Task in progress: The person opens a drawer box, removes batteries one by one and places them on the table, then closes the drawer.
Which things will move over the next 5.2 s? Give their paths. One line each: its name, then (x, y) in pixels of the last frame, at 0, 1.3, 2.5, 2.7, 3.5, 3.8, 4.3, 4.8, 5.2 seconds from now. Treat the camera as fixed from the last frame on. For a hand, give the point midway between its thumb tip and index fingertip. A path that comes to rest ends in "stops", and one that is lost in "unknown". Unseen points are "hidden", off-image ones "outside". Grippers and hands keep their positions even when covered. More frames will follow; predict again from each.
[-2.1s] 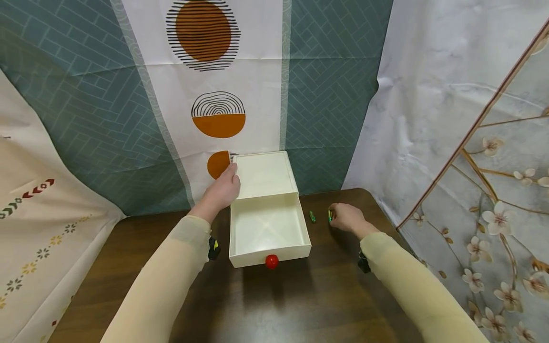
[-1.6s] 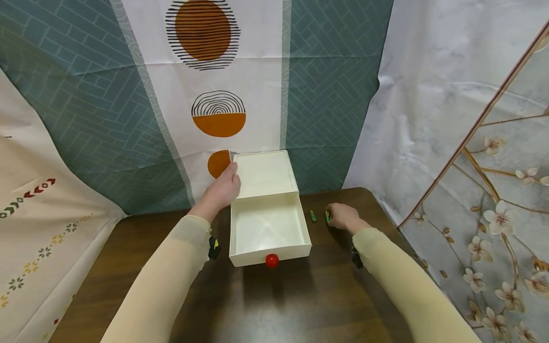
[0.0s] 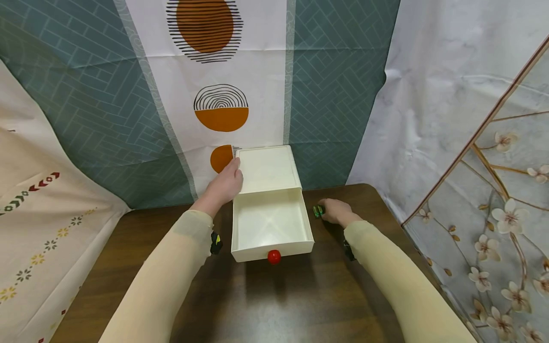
right hand: (319, 210) (317, 211) (326, 210) (327, 211) (323, 217) (319, 219) (311, 225) (304, 233) (298, 240)

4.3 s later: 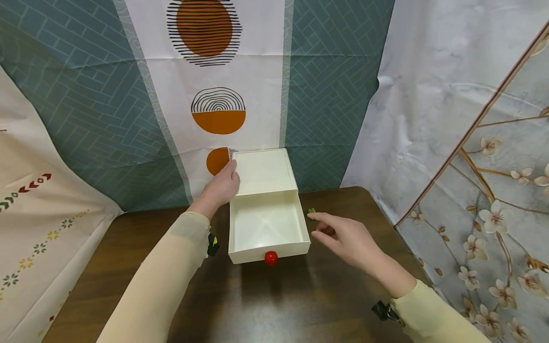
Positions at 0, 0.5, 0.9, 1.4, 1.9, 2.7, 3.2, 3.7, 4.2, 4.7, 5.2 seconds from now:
white drawer with red knob: (269, 229) (269, 229) (269, 229) (269, 229) (269, 229) (269, 228) (268, 228) (268, 227) (268, 221) (266, 214) (265, 209)
right hand: (308, 226) (301, 234) (295, 241) (283, 253) (272, 261) (267, 263) (266, 262) (266, 259) (265, 251) (262, 238) (261, 226)

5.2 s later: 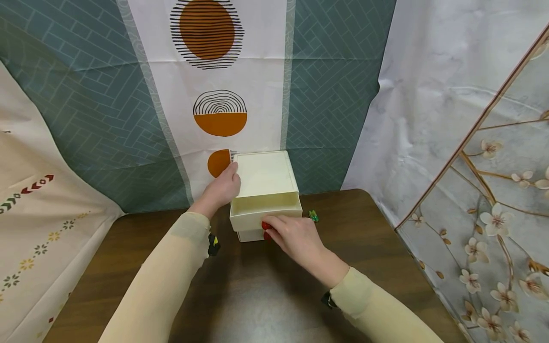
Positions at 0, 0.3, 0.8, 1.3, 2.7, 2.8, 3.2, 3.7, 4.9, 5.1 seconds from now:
right hand: (262, 228) (262, 223) (261, 213) (262, 210) (264, 212) (265, 213) (266, 220) (266, 225) stops

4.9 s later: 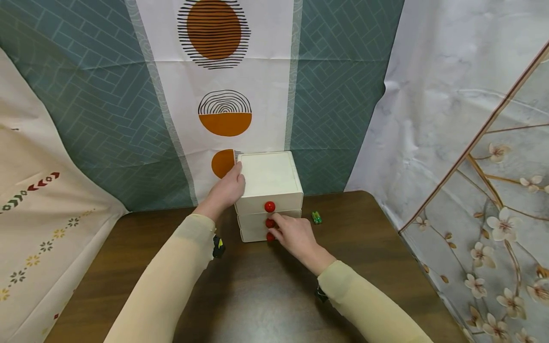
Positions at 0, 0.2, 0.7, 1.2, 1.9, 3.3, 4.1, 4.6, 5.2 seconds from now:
white drawer with red knob: (269, 220) (269, 220) (270, 220) (270, 221) (270, 225) (270, 231) (271, 235) (270, 237) (271, 240)
right hand: (267, 225) (267, 226) (267, 226) (267, 226) (266, 231) (267, 247) (269, 256) (269, 262) (270, 267)

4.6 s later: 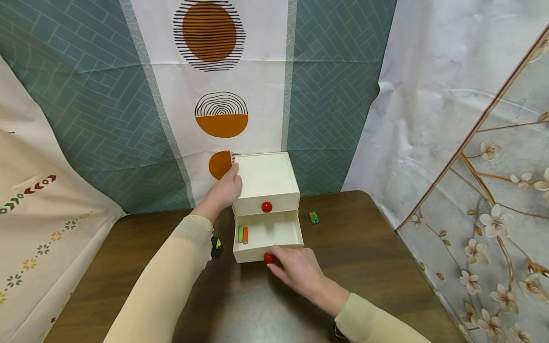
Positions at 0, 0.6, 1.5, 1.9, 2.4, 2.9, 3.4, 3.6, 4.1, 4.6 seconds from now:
right hand: (266, 262) (267, 267) (270, 278) (270, 280) (270, 279) (269, 279) (267, 270) (264, 263) (257, 246) (251, 242)

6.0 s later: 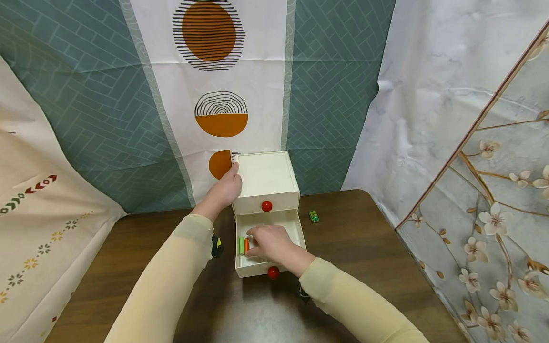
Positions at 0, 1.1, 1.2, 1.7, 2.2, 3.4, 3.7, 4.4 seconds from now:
orange battery: (247, 247) (246, 247) (246, 247) (247, 246) (250, 243) (270, 236) (276, 233) (295, 224)
right hand: (245, 248) (246, 253) (247, 253) (248, 252) (249, 249) (266, 240) (273, 237) (292, 228)

